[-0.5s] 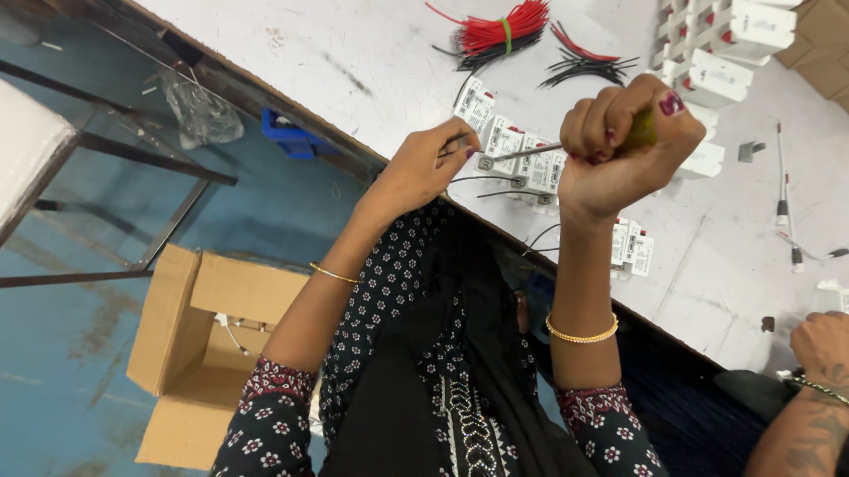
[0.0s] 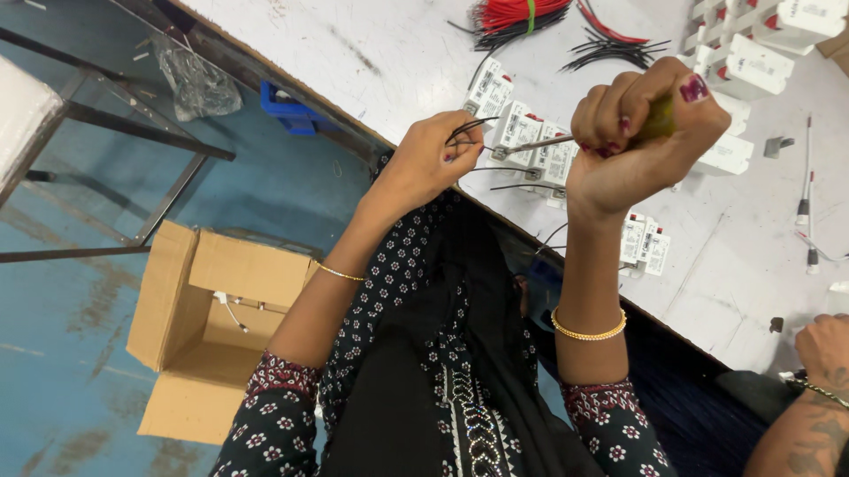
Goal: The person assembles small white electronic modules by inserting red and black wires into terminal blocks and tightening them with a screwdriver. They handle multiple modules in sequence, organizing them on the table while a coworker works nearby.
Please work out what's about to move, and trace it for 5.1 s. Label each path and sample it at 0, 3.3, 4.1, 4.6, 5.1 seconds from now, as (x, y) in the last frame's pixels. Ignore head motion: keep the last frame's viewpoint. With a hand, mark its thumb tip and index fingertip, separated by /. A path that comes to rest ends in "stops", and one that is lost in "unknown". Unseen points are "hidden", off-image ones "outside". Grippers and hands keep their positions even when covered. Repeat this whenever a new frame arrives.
screwdriver with yellow-green handle: (597, 134) hidden (601, 300) stops
small bunch of red wires: (604, 28) hidden hidden hidden outside
small bunch of black wires: (467, 129) (416, 88) hidden hidden hidden
short black wire: (482, 147) hidden (498, 164) stops
left hand: (480, 149)/(473, 146) (434, 83)/(439, 86) (606, 18)/(602, 4) (585, 16)/(581, 2) outside

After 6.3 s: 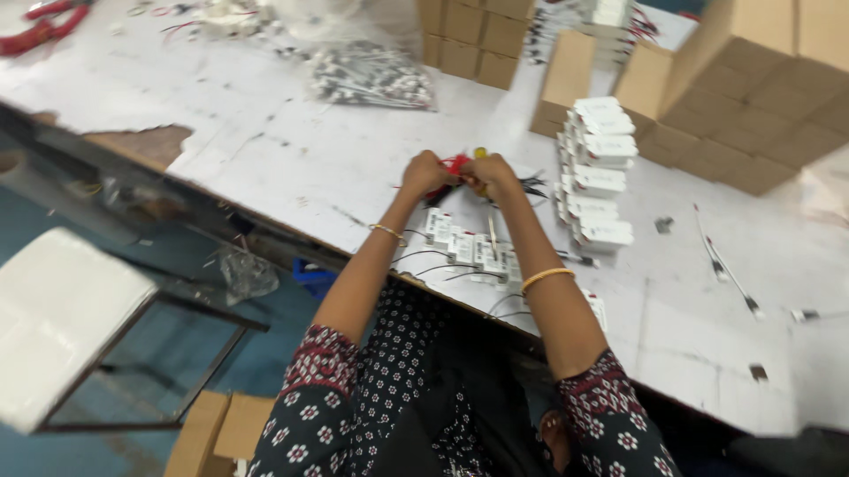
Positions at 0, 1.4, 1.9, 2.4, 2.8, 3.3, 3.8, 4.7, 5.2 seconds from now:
screwdriver with yellow-green handle: (487, 199) (630, 102) (577, 386) (684, 385) (676, 340) (666, 334) (667, 334) (642, 317) (631, 313)
small bunch of red wires: hidden (580, 101) (521, 367) (556, 345) (552, 334) (554, 335) (567, 338) (534, 315) (531, 314)
left hand: (468, 181)/(446, 177) (479, 177)/(460, 165) (528, 348)/(540, 363) (557, 353)/(549, 348) (562, 346)/(551, 340) (562, 344)/(556, 333) (567, 345)/(562, 336) (538, 320)/(531, 308) (539, 324)/(533, 314)
right hand: (449, 163)/(457, 168) (601, 78)/(604, 88) (544, 356)/(541, 356) (735, 352)/(720, 359) (730, 312)/(717, 324) (718, 296)/(705, 326) (707, 295)/(697, 326) (691, 280)/(682, 306) (672, 271)/(665, 305)

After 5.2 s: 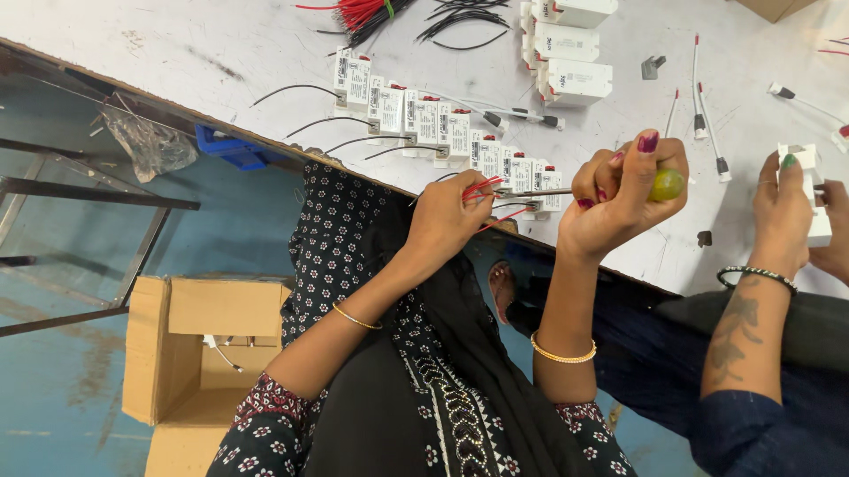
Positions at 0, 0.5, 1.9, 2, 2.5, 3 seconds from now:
screwdriver with yellow-green handle: (593, 189) (588, 191) (592, 191) (593, 182) (571, 168) (579, 178)
small bunch of red wires: (482, 187) (485, 187) (447, 171) (451, 166) (459, 178) (459, 183)
left hand: (489, 198)/(484, 186) (491, 200)/(488, 191) (452, 171)/(456, 169) (459, 166)/(461, 164) (468, 184)/(459, 177) (470, 187)/(462, 184)
right hand: (654, 137)/(634, 178) (641, 137)/(626, 182) (649, 140)/(631, 179) (657, 131)/(636, 167) (628, 107)/(608, 152) (644, 127)/(635, 157)

